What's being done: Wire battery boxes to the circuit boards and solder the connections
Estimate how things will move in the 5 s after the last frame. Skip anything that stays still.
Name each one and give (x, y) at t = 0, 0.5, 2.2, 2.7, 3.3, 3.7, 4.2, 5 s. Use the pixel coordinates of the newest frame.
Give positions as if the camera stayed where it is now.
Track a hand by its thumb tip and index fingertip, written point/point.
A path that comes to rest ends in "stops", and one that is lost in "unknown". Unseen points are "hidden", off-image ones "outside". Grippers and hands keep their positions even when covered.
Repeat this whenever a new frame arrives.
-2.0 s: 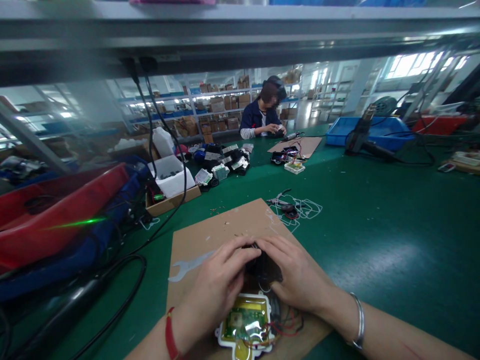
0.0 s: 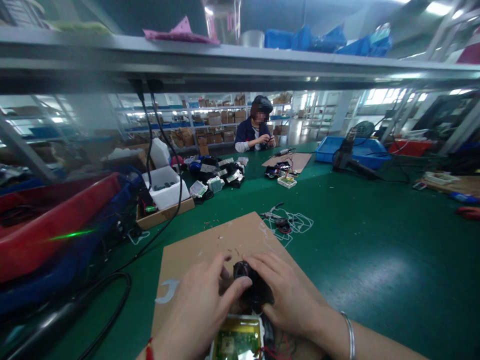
black battery box: (251, 284) (248, 286) (254, 282) (253, 284) (251, 284) (247, 282) (255, 279) (256, 253)
silver wrench: (168, 291) (168, 291) (197, 290) (196, 318) outside (199, 328) (226, 283) (194, 287)
left hand: (244, 277)/(237, 263) (240, 278)/(237, 277) (189, 287)/(187, 278) (204, 300)/(200, 321) (200, 334)/outside (212, 329)/outside (199, 300)/(207, 311) outside/(239, 319)
right hand: (266, 297)/(242, 261) (266, 302)/(242, 264) (263, 297)/(245, 262) (268, 295)/(243, 263) (258, 286)/(237, 274) (254, 285)/(235, 271) (261, 289)/(241, 257) (266, 246)/(275, 222)

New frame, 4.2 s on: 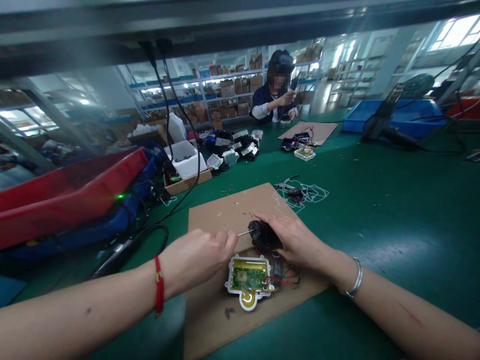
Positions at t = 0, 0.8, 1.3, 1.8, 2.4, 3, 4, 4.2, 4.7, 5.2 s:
black battery box: (265, 235) (267, 216) (266, 221) (255, 218) stops
circuit board in white housing: (250, 278) (250, 276) (251, 277) (250, 277) (251, 275) (248, 277) (251, 272) (253, 268) (261, 261) (281, 273)
silver wrench: (240, 235) (208, 241) stops
white rubber gasket loop: hidden hidden hidden hidden (311, 195) (302, 177) (241, 282) (244, 283) (252, 273) (280, 291)
left hand: (218, 244)/(225, 252) (249, 296)/(251, 262) (251, 305)/(253, 268) (245, 298)/(247, 258) (236, 271)/(237, 252) (229, 263)/(234, 249) (221, 292)/(225, 296) (225, 283)/(230, 286) (228, 260)/(229, 262) (254, 291)/(256, 296)
right hand: (270, 243)/(253, 217) (276, 210)/(286, 190) (272, 209)/(269, 208) (292, 183)/(292, 180) (319, 185)/(322, 186) (310, 155)/(313, 158) (270, 306)/(261, 303) (276, 296)/(274, 297) (286, 271)/(287, 272) (299, 262)/(305, 264)

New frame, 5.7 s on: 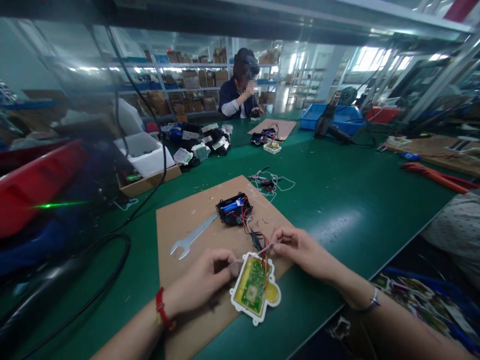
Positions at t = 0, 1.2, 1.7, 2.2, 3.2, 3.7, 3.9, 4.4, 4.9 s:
white rubber gasket loop: (253, 256) (237, 210) (236, 210) (235, 209) (233, 210) (236, 211) stops
left hand: (241, 265)/(237, 278) (224, 211)/(221, 207) (221, 205)/(218, 205) (220, 204)/(219, 202) (220, 205)/(221, 199) (222, 206)/(225, 197) (226, 210)/(230, 198) (226, 210)/(227, 199) (233, 209)/(238, 196)
right hand: (271, 246)/(273, 249) (248, 202)/(250, 200) (245, 198)/(249, 199) (245, 195)/(239, 192) (241, 196)/(241, 193) stops

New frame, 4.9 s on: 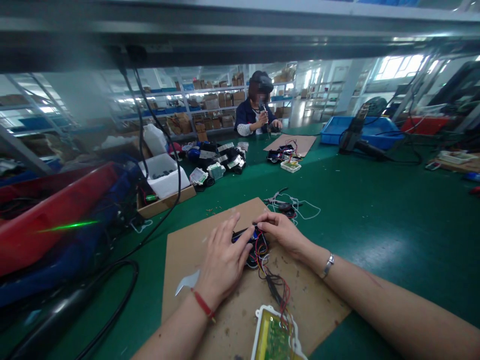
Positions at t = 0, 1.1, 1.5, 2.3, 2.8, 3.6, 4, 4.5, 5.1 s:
left hand: (248, 244)/(254, 228) (251, 245)/(257, 225) (252, 245)/(258, 225) (251, 244)/(259, 226) (239, 242)/(250, 231) (209, 278)/(234, 258) (218, 278)/(244, 263) (232, 281)/(257, 264) (238, 278)/(260, 260)

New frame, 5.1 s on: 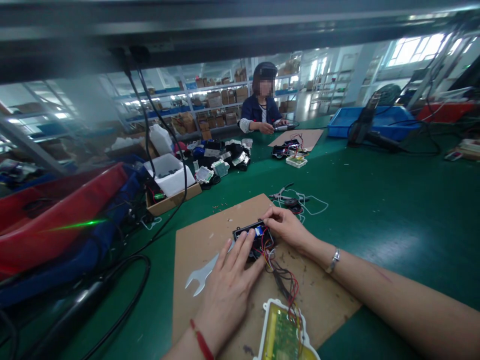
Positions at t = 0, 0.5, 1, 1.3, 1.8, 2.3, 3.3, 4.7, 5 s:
black battery box: (254, 240) (255, 240) (255, 239) (254, 240) (254, 241) (253, 239) (256, 249) (289, 154) (289, 152)
circuit board in white housing: (285, 334) (285, 334) (285, 334) (285, 334) (285, 334) (285, 334) outside (315, 160) (317, 160)
left hand: (245, 272)/(267, 255) (246, 274)/(268, 256) (238, 272)/(264, 259) (239, 272)/(264, 259) (239, 272)/(264, 260) (239, 272)/(263, 259) (221, 270)/(237, 254) unknown
right hand: (263, 220)/(264, 222) (263, 221)/(264, 223) (280, 247)/(256, 223) (271, 251)/(253, 222) (272, 247)/(254, 223) (268, 229)/(252, 223) (274, 263)/(279, 271) (288, 168)/(288, 152) (291, 162)/(285, 153)

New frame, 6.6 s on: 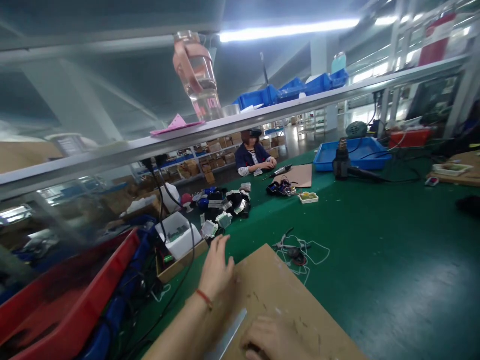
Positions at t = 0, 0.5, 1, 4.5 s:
black box with white lid: (223, 221) (225, 219) (239, 228) hidden
left hand: (229, 257)/(230, 238) (226, 214)/(223, 208) (243, 238)/(235, 220) (303, 260)/(307, 251)

